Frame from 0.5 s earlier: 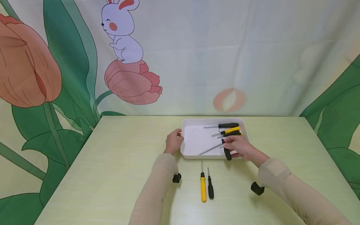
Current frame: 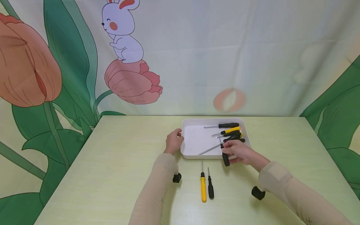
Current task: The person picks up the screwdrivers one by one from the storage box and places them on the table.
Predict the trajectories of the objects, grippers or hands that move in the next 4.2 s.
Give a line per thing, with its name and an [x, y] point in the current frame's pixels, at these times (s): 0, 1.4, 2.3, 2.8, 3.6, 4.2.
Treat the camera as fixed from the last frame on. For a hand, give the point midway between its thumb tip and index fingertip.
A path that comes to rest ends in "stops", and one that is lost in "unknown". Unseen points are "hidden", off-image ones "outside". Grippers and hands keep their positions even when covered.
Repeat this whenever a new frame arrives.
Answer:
small black screwdriver: [224, 156] [220, 172] [218, 182] stops
right hand: [213, 145] [210, 161] [209, 169] stops

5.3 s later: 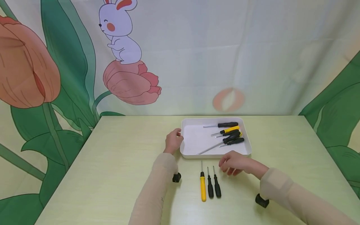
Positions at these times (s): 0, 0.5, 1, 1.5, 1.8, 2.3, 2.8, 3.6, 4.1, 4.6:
right hand: [212, 161] [214, 150] [218, 142] [221, 141] [222, 140] [222, 140] [222, 141] [222, 140] [221, 138] [221, 135]

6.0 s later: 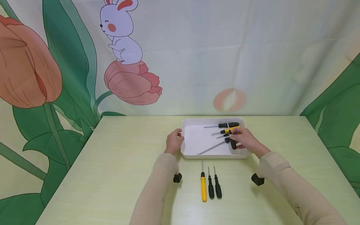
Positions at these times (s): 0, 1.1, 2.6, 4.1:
small black screwdriver: [232, 140] [226, 149] [225, 173] [222, 184]
right hand: [221, 132] [216, 141] [215, 162] [213, 174]

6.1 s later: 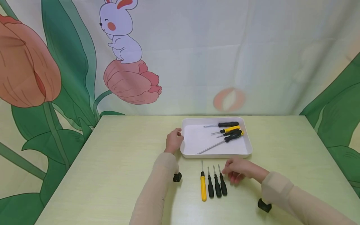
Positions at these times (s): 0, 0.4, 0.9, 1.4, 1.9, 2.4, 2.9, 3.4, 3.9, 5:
right hand: [215, 165] [215, 157] [215, 147] [217, 138] [218, 134] stops

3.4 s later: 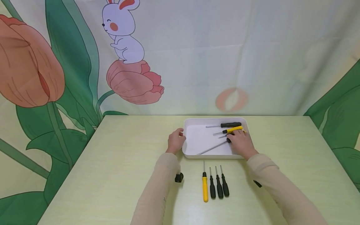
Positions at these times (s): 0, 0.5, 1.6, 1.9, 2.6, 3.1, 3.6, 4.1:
long screwdriver with black and yellow handle: [226, 142] [226, 142] [224, 141] [223, 140] [223, 135] [222, 133] [223, 137] [224, 141]
right hand: [220, 136] [220, 135] [220, 134] [221, 133] [221, 131] [221, 132] [220, 137] [219, 143]

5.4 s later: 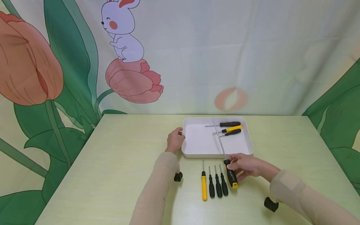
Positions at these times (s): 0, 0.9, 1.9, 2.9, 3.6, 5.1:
long screwdriver with black and yellow handle: [226, 159] [227, 173] [232, 190] [237, 199] stops
right hand: [218, 159] [218, 173] [223, 190] [228, 199] stops

